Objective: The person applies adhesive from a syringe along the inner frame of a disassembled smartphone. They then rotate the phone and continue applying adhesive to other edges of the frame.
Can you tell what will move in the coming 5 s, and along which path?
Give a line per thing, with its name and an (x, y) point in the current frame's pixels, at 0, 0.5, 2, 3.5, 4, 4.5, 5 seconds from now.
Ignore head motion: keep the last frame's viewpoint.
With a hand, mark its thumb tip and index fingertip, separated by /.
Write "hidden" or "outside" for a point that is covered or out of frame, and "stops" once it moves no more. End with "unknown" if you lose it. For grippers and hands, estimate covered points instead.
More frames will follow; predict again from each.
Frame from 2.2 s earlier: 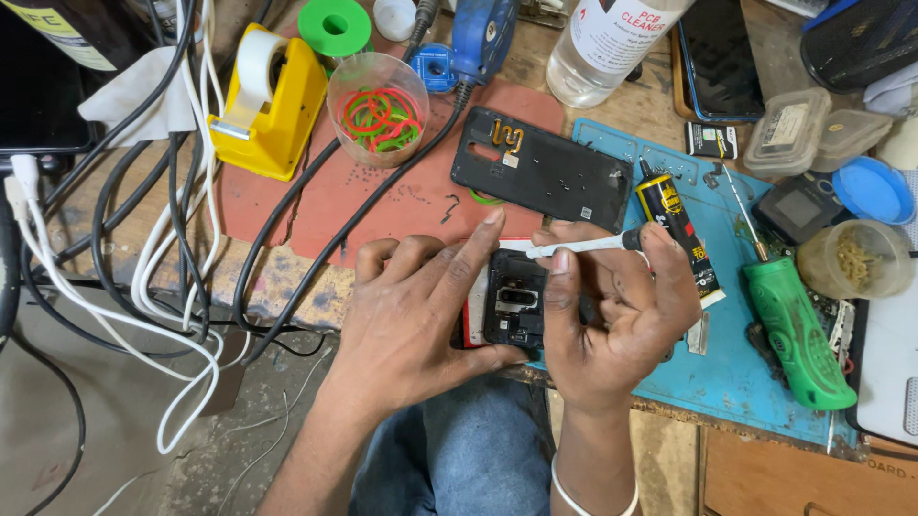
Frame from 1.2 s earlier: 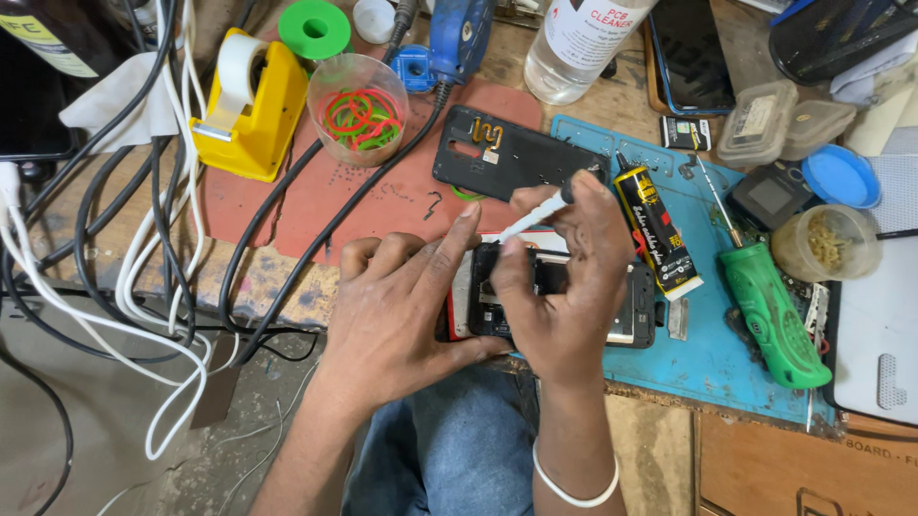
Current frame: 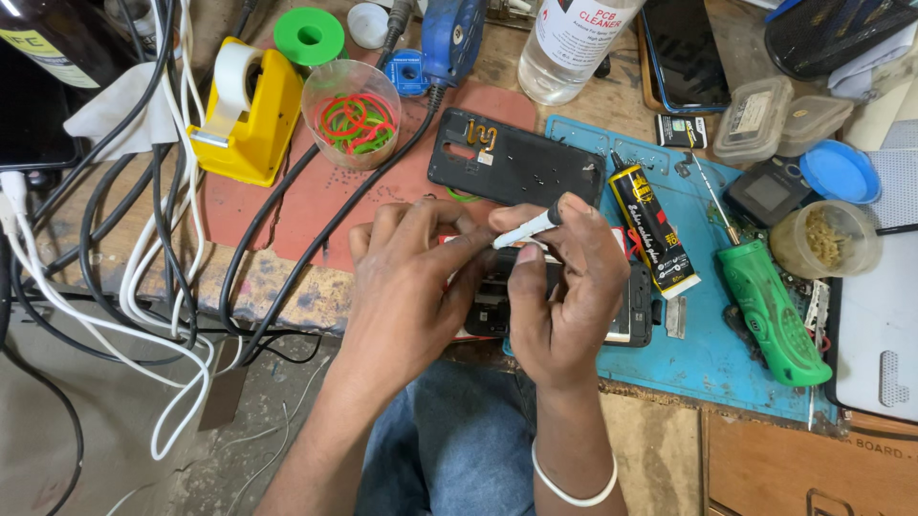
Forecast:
black smartphone with back removed: (556, 297) (565, 297) (565, 297) (565, 297) (555, 299) (566, 296) (581, 292)
white precision screwdriver with black cap: (526, 229) (522, 216) (561, 224) (556, 245) (514, 252) (523, 248) (546, 239)
left hand: (484, 269)/(497, 225) (573, 357)/(573, 333) (454, 259)/(450, 237) (501, 333)/(466, 216) (497, 353)/(453, 211) (499, 347)/(456, 205) (504, 345)/(468, 208)
right hand: (515, 245)/(577, 195) (487, 240)/(557, 199) (528, 246)/(624, 212) (527, 266)/(620, 226) (498, 268)/(557, 230) (501, 265)/(563, 222) (514, 262)/(591, 222)

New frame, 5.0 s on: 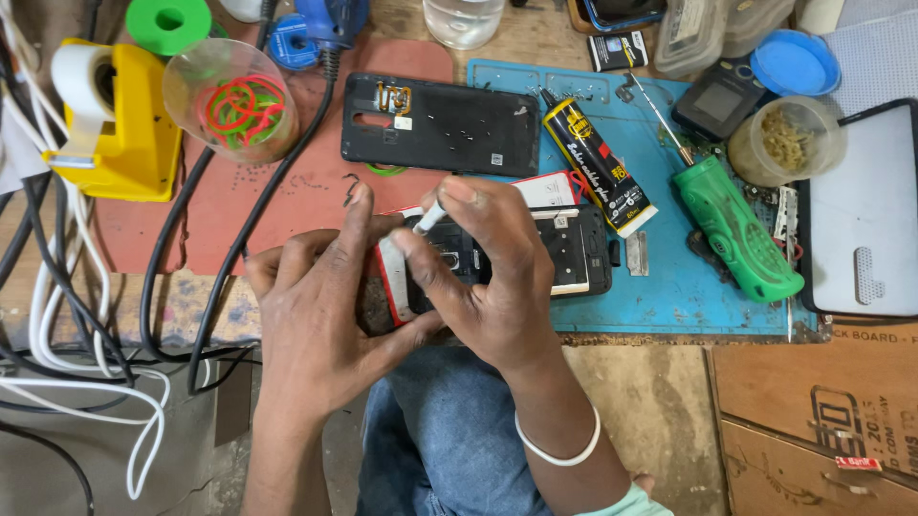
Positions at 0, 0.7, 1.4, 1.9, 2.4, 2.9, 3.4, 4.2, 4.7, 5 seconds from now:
black smartphone with back removed: (505, 259) (543, 252) (511, 257) (501, 256) (495, 264) (488, 266) (495, 263) (492, 260) (484, 266) (494, 271)
white precision screwdriver with black cap: (432, 216) (450, 206) (467, 196) (477, 198) (514, 204) (621, 217) (632, 218) (530, 185) (540, 187) (472, 214)
left hand: (439, 329)/(355, 193) (432, 318)/(368, 180) (446, 325)/(359, 180) (442, 325)/(357, 184) (402, 271)/(396, 240) (399, 231)/(402, 230) (411, 252)/(412, 217) (406, 253)/(394, 223) (403, 247)/(377, 227) (378, 300)/(371, 260)
right hand: (413, 245)/(466, 190) (428, 236)/(478, 187) (440, 219)/(514, 158) (451, 225)/(538, 167) (478, 219)/(598, 184) (581, 221)/(735, 233) (590, 225)/(739, 233) (496, 203)/(617, 157) (505, 203)/(626, 156) (449, 238)/(544, 181)

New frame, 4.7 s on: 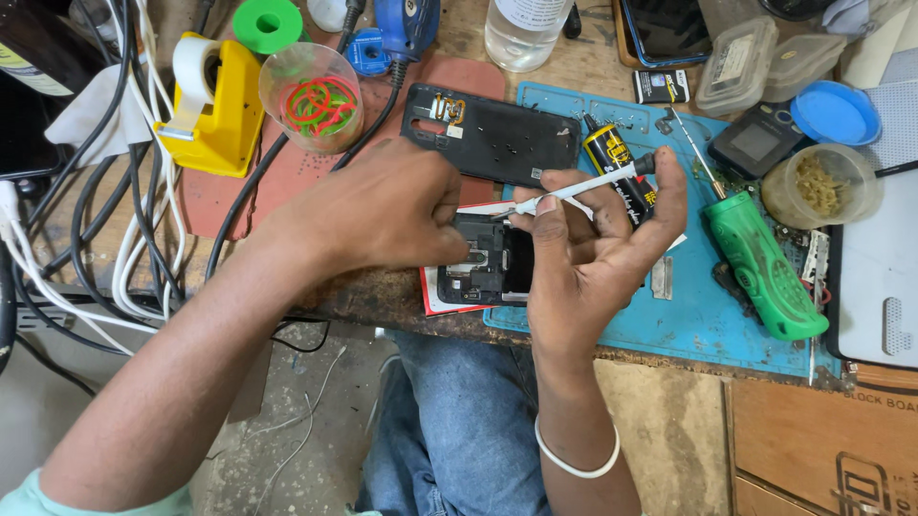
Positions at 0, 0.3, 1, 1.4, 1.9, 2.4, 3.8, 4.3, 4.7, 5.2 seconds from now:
black smartphone with back removed: (519, 261) (529, 263) (521, 265) (516, 266) (515, 264) (520, 271) (546, 280) (480, 207) (452, 209) (450, 209)
white precision screwdriver with black cap: (578, 188) (519, 205) (488, 212) (493, 210) (523, 209) (689, 248) (693, 209) stops
small black plastic piece: (640, 272) (640, 272) (640, 272) (640, 272) hidden hidden (643, 264) (593, 292) (542, 319) (588, 285)
left hand: (448, 236)/(427, 217) (423, 279)/(420, 242) (427, 280)/(417, 247) (426, 280)/(414, 248) (424, 274)/(411, 239) (462, 194)/(466, 176) (529, 337)/(558, 221) (514, 263)/(482, 135) (461, 254)/(455, 156) (436, 222)/(488, 201)
right hand: (545, 201)/(660, 166) (492, 228)/(583, 178) (462, 232)/(519, 176) (455, 231)/(516, 178) (476, 233)/(571, 191) (650, 245)/(781, 277) (643, 280)/(656, 262) (654, 273)/(674, 244) (556, 345)/(573, 314) (593, 308)/(608, 288)

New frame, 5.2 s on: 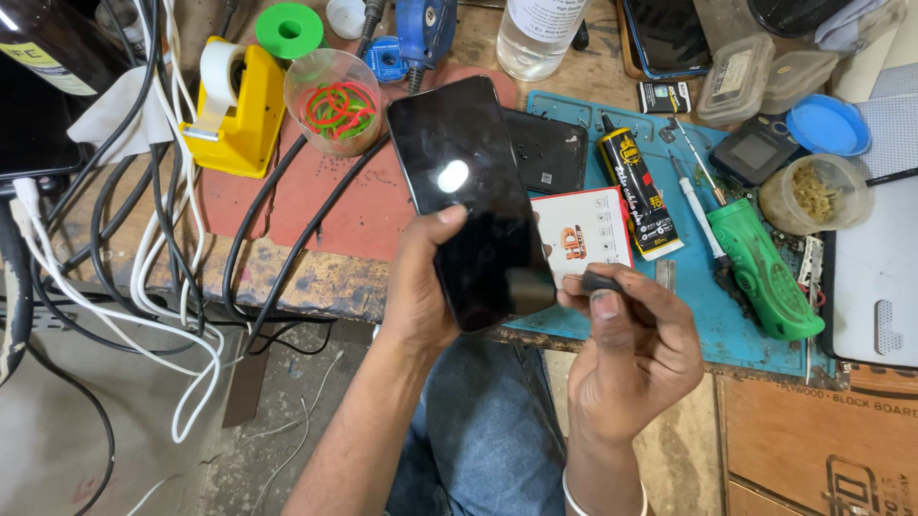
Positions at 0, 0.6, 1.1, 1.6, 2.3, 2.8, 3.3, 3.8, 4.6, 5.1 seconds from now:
black smartphone with back removed: (470, 204) (468, 216) (465, 215) (459, 207) (482, 207) (515, 212) (531, 216) (524, 217) (474, 207) (376, 259)
small black plastic piece: (600, 282) (556, 311) (554, 310) (550, 301) (699, 260) stops
left hand: (459, 214)/(506, 198) (476, 231)/(460, 161) (479, 236)/(455, 148) (492, 229)/(441, 150) (507, 235)/(455, 149) (536, 243)/(476, 145) (554, 249)/(499, 147) (547, 248)/(489, 143) (512, 244)/(450, 150) (361, 299)/(420, 176)
right hand: (608, 300)/(623, 282) (561, 329)/(587, 307) (557, 328)/(583, 306) (554, 313)/(579, 289) (716, 269)/(743, 260) (570, 291)/(578, 263) (580, 288)/(584, 259) (596, 277)/(588, 266) (589, 156)/(629, 132) (592, 263)/(648, 236)

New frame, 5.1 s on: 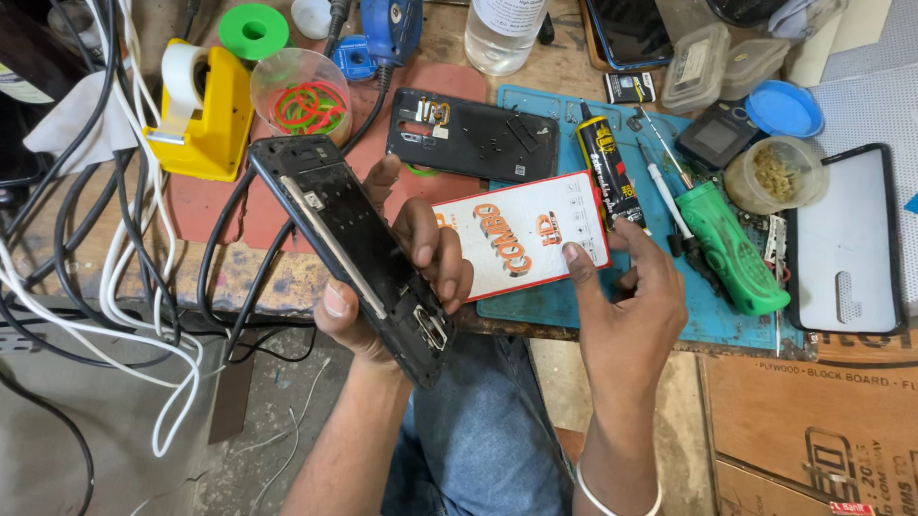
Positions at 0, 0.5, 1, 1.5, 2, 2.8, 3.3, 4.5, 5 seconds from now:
black smartphone with back removed: (353, 258) (338, 260) (411, 213) (458, 214) (464, 214) (500, 210) (543, 224) (566, 201) (475, 166)
flat red and white JJP Combo box: (516, 238) (785, 195) (790, 205) (776, 204) stops
left hand: (339, 297)/(393, 174) (295, 290)/(384, 170) (409, 225)/(407, 158) (517, 247)/(415, 148) (526, 251)/(415, 152) (555, 260)/(447, 149) (566, 286)/(495, 152) (508, 254)/(589, 103) (512, 189)/(447, 122)
right hand: (568, 253)/(619, 224) (826, 287)/(839, 282) (828, 269)/(867, 282) (535, 323)/(546, 295) (537, 314)/(546, 288) (548, 313)/(564, 281) (577, 257)/(639, 185) (645, 237)/(658, 166) (533, 275)/(585, 227)

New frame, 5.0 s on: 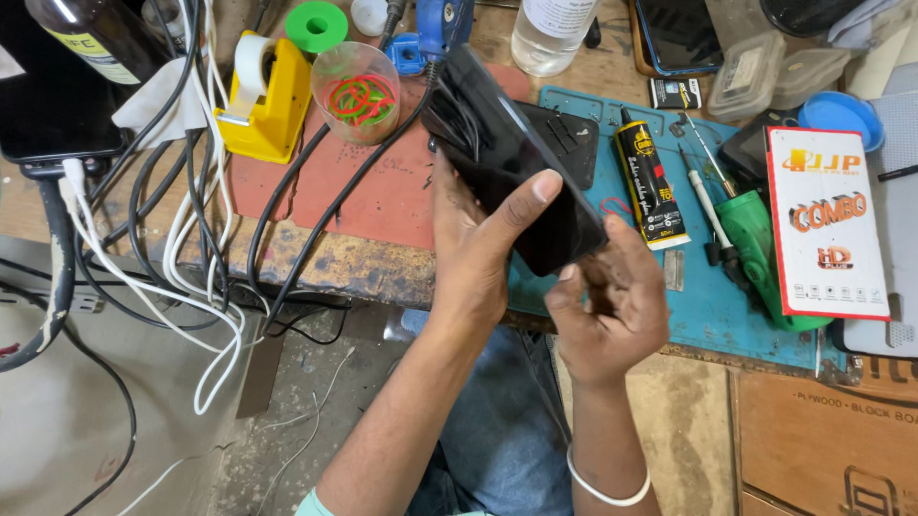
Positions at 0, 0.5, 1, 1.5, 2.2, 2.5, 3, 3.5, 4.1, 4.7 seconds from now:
black smartphone with back removed: (514, 165) (474, 169) (507, 177) (555, 195) (580, 199) (538, 205) (526, 237) (531, 243) (530, 247) (492, 231)
left hand: (548, 186)/(490, 123) (541, 196)/(431, 110) (563, 220)/(458, 102) (566, 236)/(512, 107) (575, 271)/(550, 114) (546, 252)/(535, 115) (468, 228)/(574, 178) (471, 242)/(577, 188) (468, 250)/(578, 193) (442, 236)/(526, 164)
right hand: (563, 273)/(618, 230) (555, 284)/(569, 266) (546, 288)/(558, 243) (598, 201)/(643, 145) (671, 166)/(662, 148) (684, 161)/(674, 124) (732, 168)/(695, 168) (727, 179)/(689, 175) (723, 173)/(679, 178) (838, 198)/(811, 197)

